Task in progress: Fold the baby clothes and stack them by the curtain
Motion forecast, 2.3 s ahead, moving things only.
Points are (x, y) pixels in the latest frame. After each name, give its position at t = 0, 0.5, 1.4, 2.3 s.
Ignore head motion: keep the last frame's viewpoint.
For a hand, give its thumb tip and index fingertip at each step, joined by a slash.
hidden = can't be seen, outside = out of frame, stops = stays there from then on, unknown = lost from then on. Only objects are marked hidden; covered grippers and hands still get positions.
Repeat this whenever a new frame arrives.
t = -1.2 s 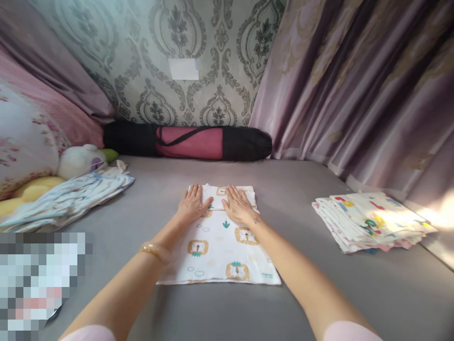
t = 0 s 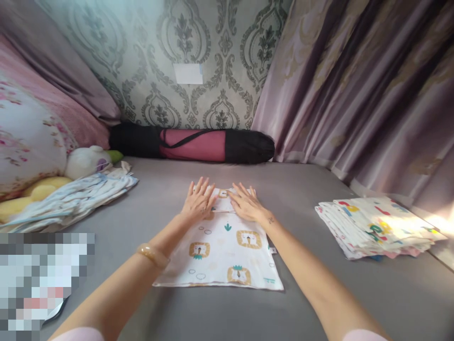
left hand: (216, 200)/(216, 188) (208, 199)/(204, 190) (173, 273)/(169, 249) (169, 239)/(171, 232)
right hand: (231, 203)/(226, 193) (224, 208)/(220, 196) (272, 290)/(266, 269) (276, 246)/(271, 243)

